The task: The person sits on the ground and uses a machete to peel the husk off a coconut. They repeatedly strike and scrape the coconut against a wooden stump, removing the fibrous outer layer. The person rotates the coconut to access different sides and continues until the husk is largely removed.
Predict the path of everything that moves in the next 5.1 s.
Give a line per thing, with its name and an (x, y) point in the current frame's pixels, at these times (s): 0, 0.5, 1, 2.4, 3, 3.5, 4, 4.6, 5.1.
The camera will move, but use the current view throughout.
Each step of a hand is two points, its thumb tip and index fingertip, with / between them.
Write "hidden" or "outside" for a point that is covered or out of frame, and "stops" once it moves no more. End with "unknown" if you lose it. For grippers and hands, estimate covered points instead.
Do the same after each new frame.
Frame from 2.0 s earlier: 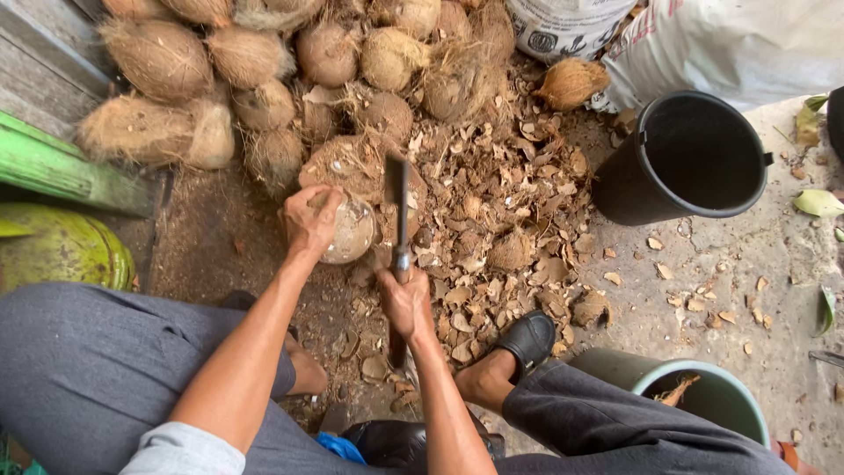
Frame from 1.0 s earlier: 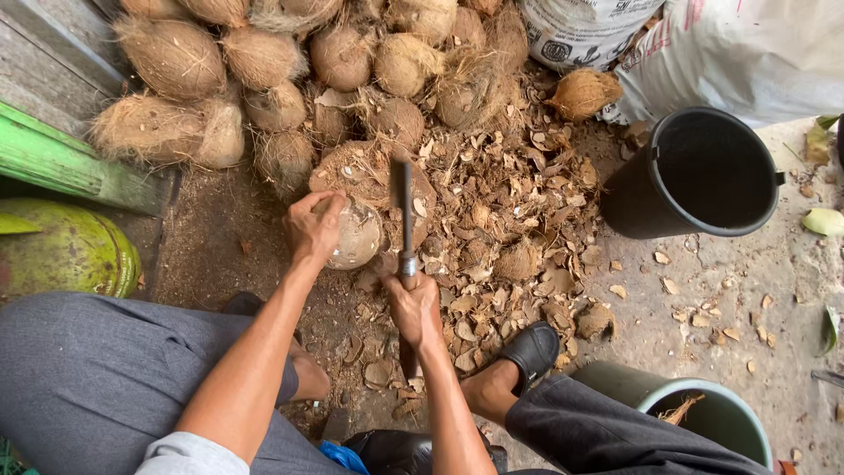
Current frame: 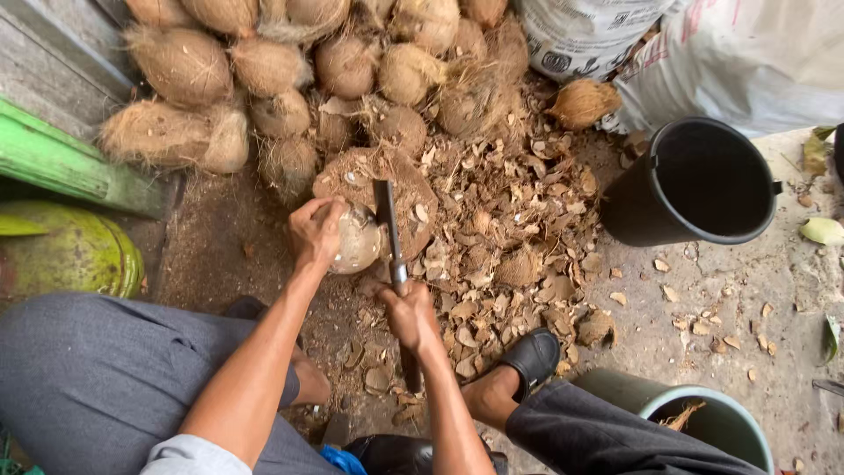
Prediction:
pale dehusked coconut: (348, 239) (346, 240) (348, 236) (347, 242) (343, 242) (343, 245) (336, 243) (332, 235) (334, 227)
machete with wooden handle: (398, 272) (392, 274) (401, 280) (396, 279) (432, 260) (419, 262) (414, 264) (385, 288) (400, 271)
left hand: (336, 202)/(335, 207) (343, 202)/(340, 205) (341, 202)/(337, 206) (341, 209)/(331, 218) (331, 214)/(330, 210) (334, 212)/(329, 211) (326, 208)/(323, 213) (299, 200)/(296, 215) (343, 207)/(314, 198)
right hand: (378, 294)/(386, 312) (383, 292)/(380, 305) (387, 288)/(382, 304) (388, 286)/(384, 304) (398, 268)/(406, 296) (399, 273)/(399, 291) (391, 273)/(400, 293) (371, 296)/(376, 311) (378, 284)/(389, 305)

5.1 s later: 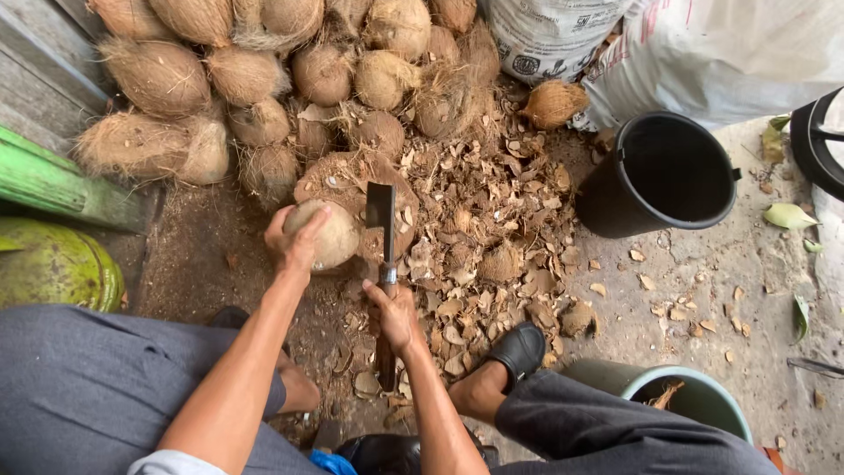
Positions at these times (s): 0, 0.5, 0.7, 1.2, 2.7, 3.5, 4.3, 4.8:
pale dehusked coconut: (322, 235) (332, 242) (335, 241) (334, 240) (340, 240) (341, 242) (334, 243) (341, 246)
machete with wooden handle: (388, 274) (390, 292) (394, 279) (401, 272) (390, 285) (398, 284) (402, 278) (426, 267)
left hand: (330, 214)/(301, 208) (336, 210)/(308, 208) (337, 210)/(309, 213) (335, 213)/(308, 215) (344, 223)/(319, 216) (344, 221)/(323, 213) (331, 213)/(321, 214) (343, 207)/(336, 211)
right hand: (367, 288)/(378, 309) (379, 298)/(382, 312) (383, 290)/(379, 304) (385, 288)/(389, 302) (374, 300)/(382, 317) (384, 296)/(388, 311) (385, 287)/(399, 312) (397, 284)/(399, 307)

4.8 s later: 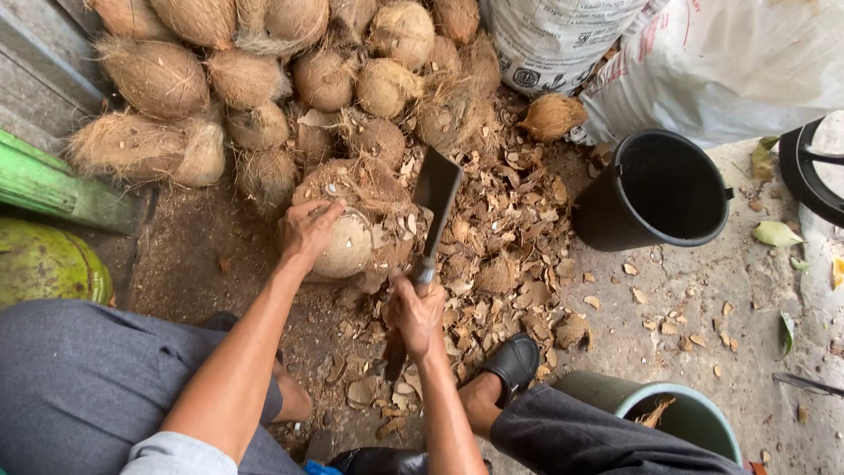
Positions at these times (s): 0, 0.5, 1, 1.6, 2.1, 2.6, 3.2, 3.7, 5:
machete with wooden handle: (423, 265) (402, 273) (394, 281) (394, 280) (390, 271) (382, 277) (388, 278) (401, 274) (374, 291)
left hand: (339, 203)/(332, 208) (348, 201)/(338, 207) (353, 205)/(339, 208) (339, 223)/(316, 209) (329, 211)/(302, 202) (334, 219)/(305, 200) (332, 223)/(305, 225) (333, 230)/(297, 219) (321, 217)/(313, 216)
right hand: (394, 282)/(396, 305) (383, 276)/(377, 293) (376, 289)/(385, 308) (373, 288)/(379, 306) (373, 289)/(373, 304) (363, 297)/(379, 316) (369, 291)/(380, 310) (377, 282)/(379, 302) (360, 298)/(360, 311)

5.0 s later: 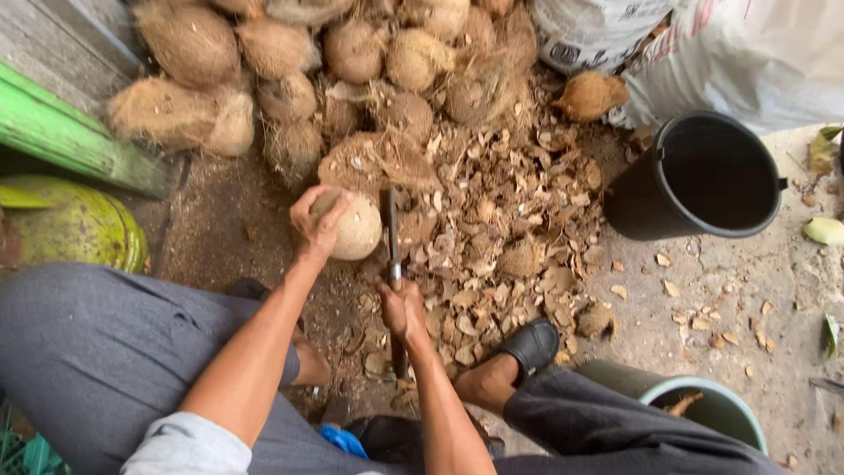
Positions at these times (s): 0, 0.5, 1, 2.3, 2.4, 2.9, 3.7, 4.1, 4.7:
machete with wooden handle: (394, 273) (399, 270) (398, 262) (445, 253) (453, 247) (429, 251) (397, 270) (428, 243) (403, 268)
left hand: (345, 196)/(338, 194) (327, 182)/(317, 195) (352, 197)/(330, 190) (370, 209)/(345, 187) (371, 208)/(345, 185) (371, 210)/(345, 188) (372, 213)/(344, 191) (346, 189)/(333, 195) (334, 181)/(328, 199)
right hand: (380, 279)/(380, 292) (381, 276)/(390, 296) (386, 270)/(386, 288) (415, 272)/(420, 285) (423, 260)/(428, 278) (408, 264)/(409, 276) (381, 287)/(384, 293) (406, 263)/(408, 275) (394, 284)/(394, 293)

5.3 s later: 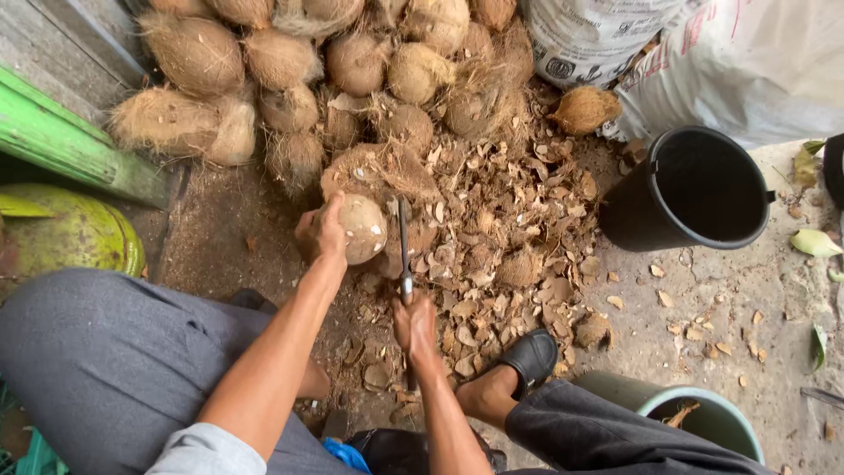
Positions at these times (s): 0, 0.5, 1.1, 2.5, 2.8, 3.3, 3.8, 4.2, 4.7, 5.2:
pale dehusked coconut: (351, 228) (348, 222) (345, 212) (357, 223) (365, 219) (367, 221) (367, 215) (372, 211) (366, 217) (356, 217)
machete with wooden handle: (406, 285) (391, 265) (394, 263) (401, 279) (410, 276) (411, 279) (428, 261) (418, 260) (410, 269) (402, 269)
left hand: (336, 188)/(329, 207) (336, 193)/(331, 209) (332, 194)/(330, 217) (351, 182)/(348, 187) (359, 185)/(353, 200) (360, 185)/(353, 200) (372, 172)/(364, 186) (377, 176)/(367, 190) (371, 175)/(365, 200) (361, 178)/(356, 198)
right hand: (395, 286)/(396, 291) (387, 273)/(381, 287) (384, 279)/(393, 292) (387, 288)/(388, 304) (389, 286)/(399, 300) (393, 282)/(399, 297) (411, 265)/(414, 283) (407, 273)/(405, 289) (402, 269)/(396, 283) (393, 273)/(394, 288)

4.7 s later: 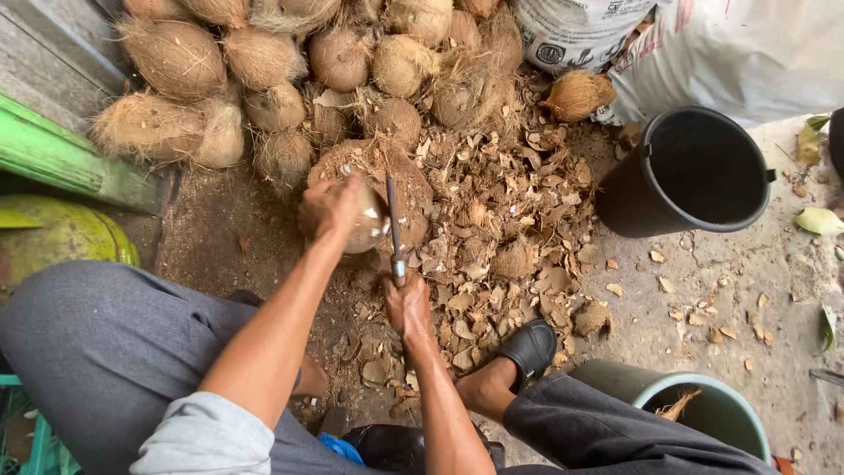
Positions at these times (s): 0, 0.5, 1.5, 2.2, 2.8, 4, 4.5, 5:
machete with wooden handle: (398, 267) (391, 267) (392, 260) (410, 262) (402, 258) (399, 258) (406, 249) (406, 252)
left hand: (353, 174)/(348, 200) (343, 178)/(339, 199) (345, 192)/(337, 197) (343, 210)/(333, 197) (340, 195)/(336, 198) (344, 200)/(338, 201) (342, 197)/(336, 203) (338, 195)/(333, 206)
right hand: (389, 267)/(385, 282) (382, 272)/(384, 287) (379, 271)/(376, 281) (393, 269)/(402, 294) (385, 263)/(387, 278) (384, 264)/(380, 274) (388, 263)/(385, 276) (385, 261)/(388, 278)

